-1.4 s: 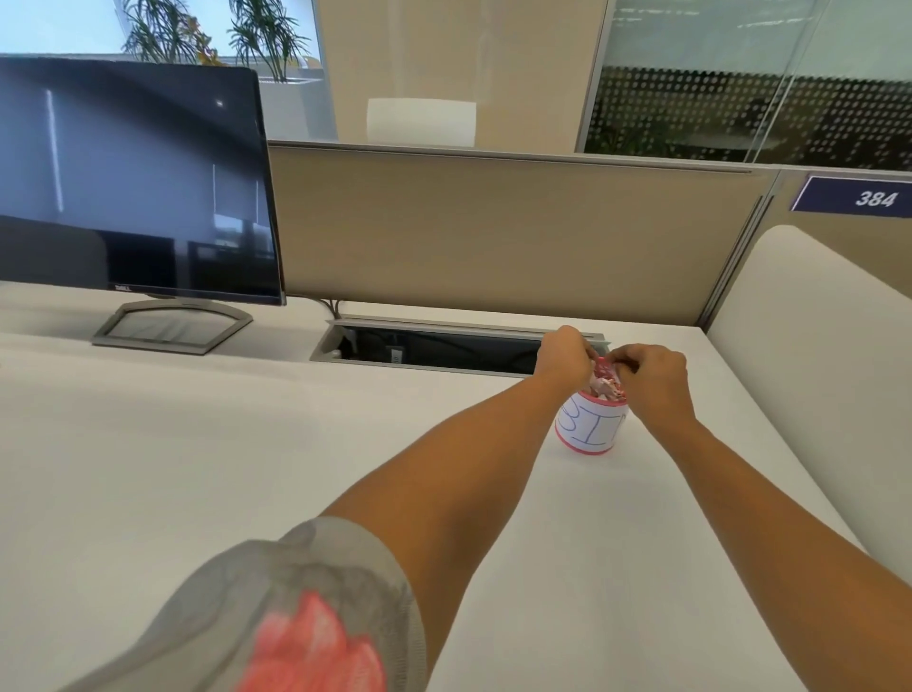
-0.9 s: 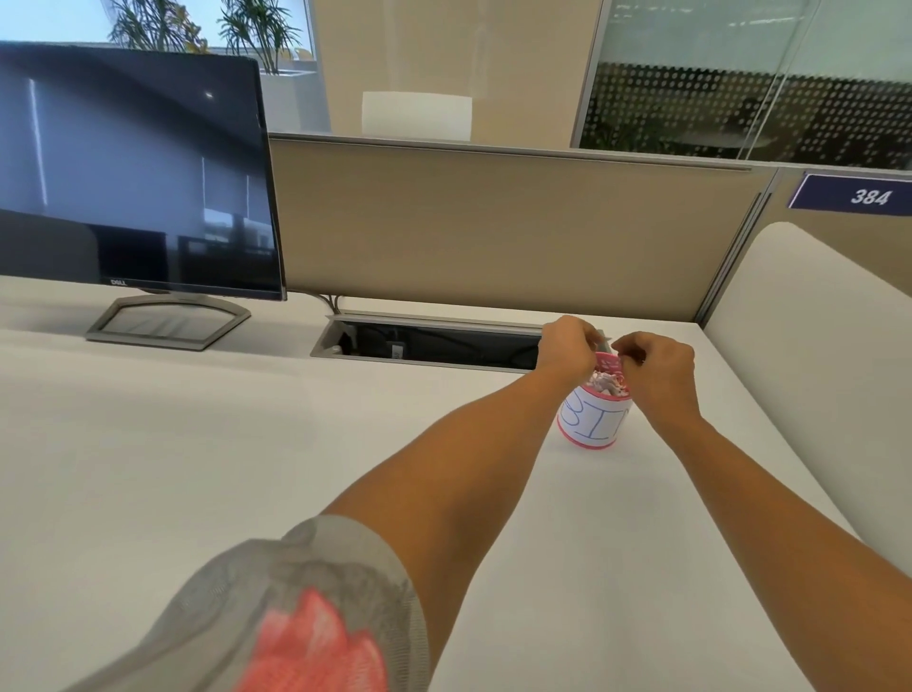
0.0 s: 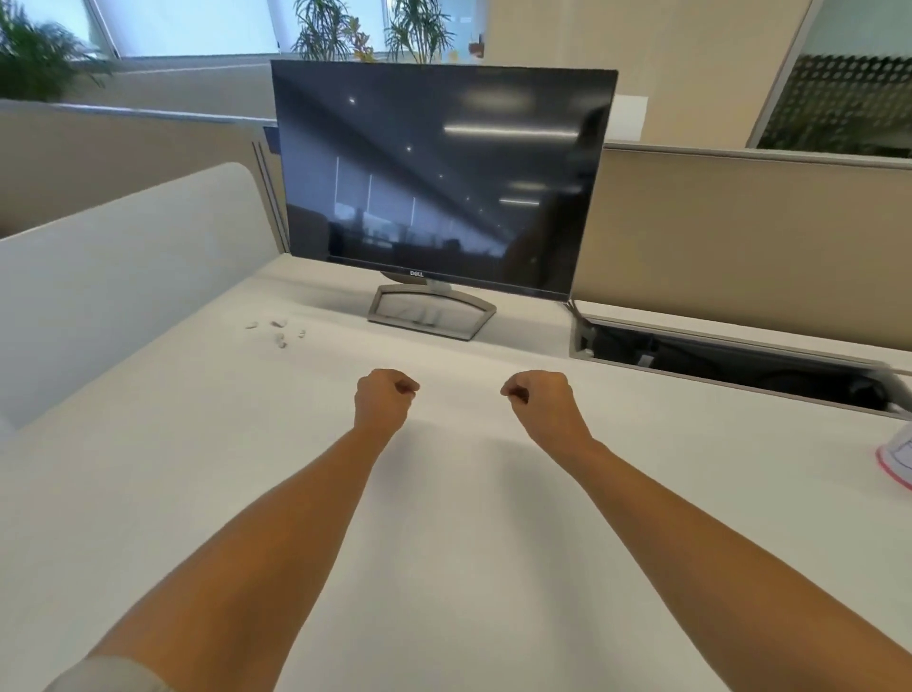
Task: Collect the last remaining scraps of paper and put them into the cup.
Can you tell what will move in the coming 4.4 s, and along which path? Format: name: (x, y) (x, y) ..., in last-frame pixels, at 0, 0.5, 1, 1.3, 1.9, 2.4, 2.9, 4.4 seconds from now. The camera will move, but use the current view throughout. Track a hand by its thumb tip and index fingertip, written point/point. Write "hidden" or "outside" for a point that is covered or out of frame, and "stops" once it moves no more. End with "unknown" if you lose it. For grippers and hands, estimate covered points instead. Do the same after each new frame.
left hand: (400, 397)/(415, 394) (215, 354)/(226, 349) (252, 340)/(254, 312) (276, 333)/(293, 311) (257, 359)/(265, 368) (334, 406)/(355, 403) (614, 440)/(627, 434) outside
right hand: (521, 394)/(504, 391) (333, 377)/(332, 367) (284, 353)/(308, 327) (276, 349)/(284, 330) (300, 382)/(290, 389) (417, 437)/(408, 446) (695, 460)/(669, 450) outside

